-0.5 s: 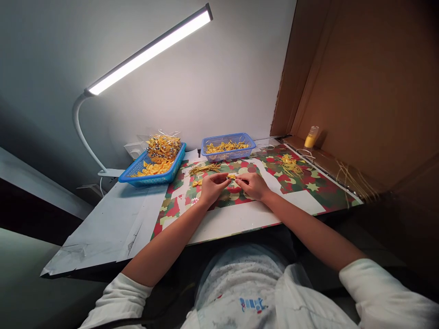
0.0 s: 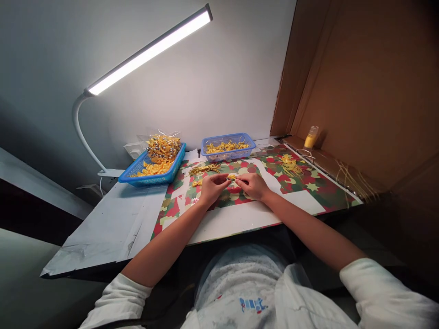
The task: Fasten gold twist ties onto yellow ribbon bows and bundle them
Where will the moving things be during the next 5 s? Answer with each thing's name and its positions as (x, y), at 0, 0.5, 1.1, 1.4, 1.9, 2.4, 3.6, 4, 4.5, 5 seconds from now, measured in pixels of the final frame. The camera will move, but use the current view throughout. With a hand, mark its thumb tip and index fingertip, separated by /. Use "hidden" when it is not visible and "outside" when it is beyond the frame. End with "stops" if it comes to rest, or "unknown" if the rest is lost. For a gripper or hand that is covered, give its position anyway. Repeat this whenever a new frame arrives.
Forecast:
right hand: (235, 180)/(237, 188) (236, 181)/(235, 182) (235, 182)/(235, 183) (235, 184)/(235, 176) (234, 177)/(242, 184) (232, 179)/(234, 180) (237, 180)/(239, 180) (234, 182)/(242, 180) stops

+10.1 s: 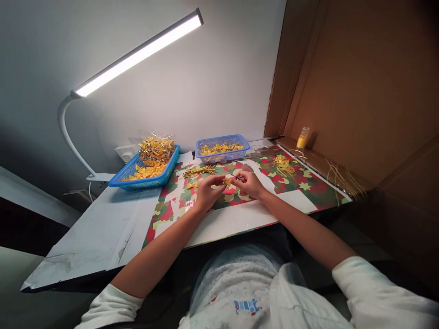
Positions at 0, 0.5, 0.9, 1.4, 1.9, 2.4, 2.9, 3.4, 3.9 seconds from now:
left hand: (227, 184)/(227, 178) (227, 183)/(225, 176) (230, 191)/(227, 191) (230, 183)/(227, 187) (224, 180)/(222, 184) (232, 188)/(232, 186) (230, 185)/(228, 189) (218, 176)/(219, 179) (228, 186)/(228, 189)

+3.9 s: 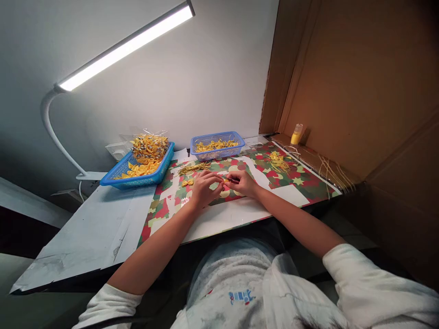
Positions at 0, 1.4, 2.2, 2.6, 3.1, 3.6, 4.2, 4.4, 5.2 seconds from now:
small dark thread snips: (232, 179) (233, 177) (234, 181) (231, 183) (235, 173) (231, 181) (232, 178) (232, 170) (233, 177)
left hand: (223, 182)/(223, 185) (220, 178)/(219, 179) (225, 181)/(216, 180) stops
right hand: (224, 183)/(229, 186) (224, 179)/(224, 180) (228, 184)/(227, 180) (228, 186)/(223, 182) (228, 174)/(229, 178) (224, 184)/(225, 182) (224, 180)/(227, 180) (224, 174)/(228, 177) (221, 182)/(226, 181)

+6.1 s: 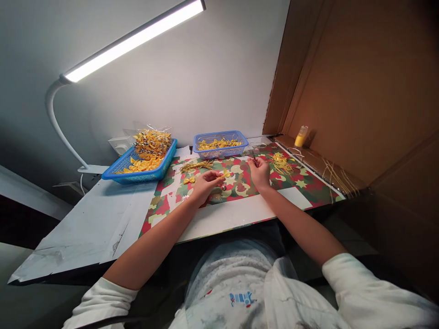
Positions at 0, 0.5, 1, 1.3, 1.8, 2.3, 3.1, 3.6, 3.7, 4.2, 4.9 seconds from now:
yellow ribbon bow: (226, 175) (226, 178) (227, 179) (225, 182) (226, 181) (226, 181) (225, 187) (226, 183) stops
small dark thread snips: (255, 160) (235, 177) (237, 176) (239, 175) (241, 173) (238, 177) (236, 174) (258, 158) (256, 159) (240, 171) (241, 171)
left hand: (226, 179)/(220, 178) (229, 182)/(219, 179) (228, 181)/(224, 173) (228, 182)/(226, 183) (229, 182)/(223, 186) (229, 182)/(222, 187) (227, 187)/(219, 191) (227, 186)/(222, 184) (227, 186)/(222, 181) (224, 181)/(221, 181) (229, 184)/(223, 178)
right hand: (246, 157)/(248, 163) (227, 181)/(225, 178) (226, 182)/(232, 186) (228, 184)/(232, 186) (228, 181)/(231, 181) (225, 184)/(227, 183) (227, 186)/(232, 185) (243, 157)/(249, 163) (240, 162)/(244, 161) (227, 179)/(228, 178) (230, 177)/(233, 178)

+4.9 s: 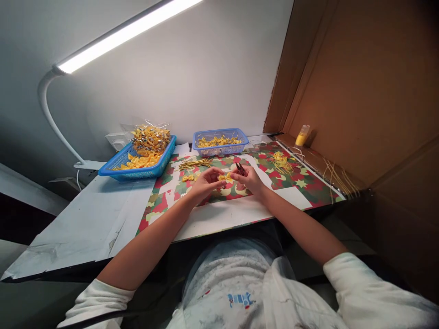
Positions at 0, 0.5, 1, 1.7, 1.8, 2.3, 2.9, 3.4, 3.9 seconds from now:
yellow ribbon bow: (226, 178) (227, 177) (213, 174) (223, 176) (225, 177) (226, 176) (224, 176) (224, 180) (210, 174)
left hand: (229, 182)/(223, 176) (227, 178)/(223, 178) (214, 172)/(212, 170) (226, 182)/(224, 171) (226, 184)/(225, 172) (223, 175)/(221, 178) (220, 174)/(218, 178) (221, 176)/(218, 181) (208, 174)/(204, 178)

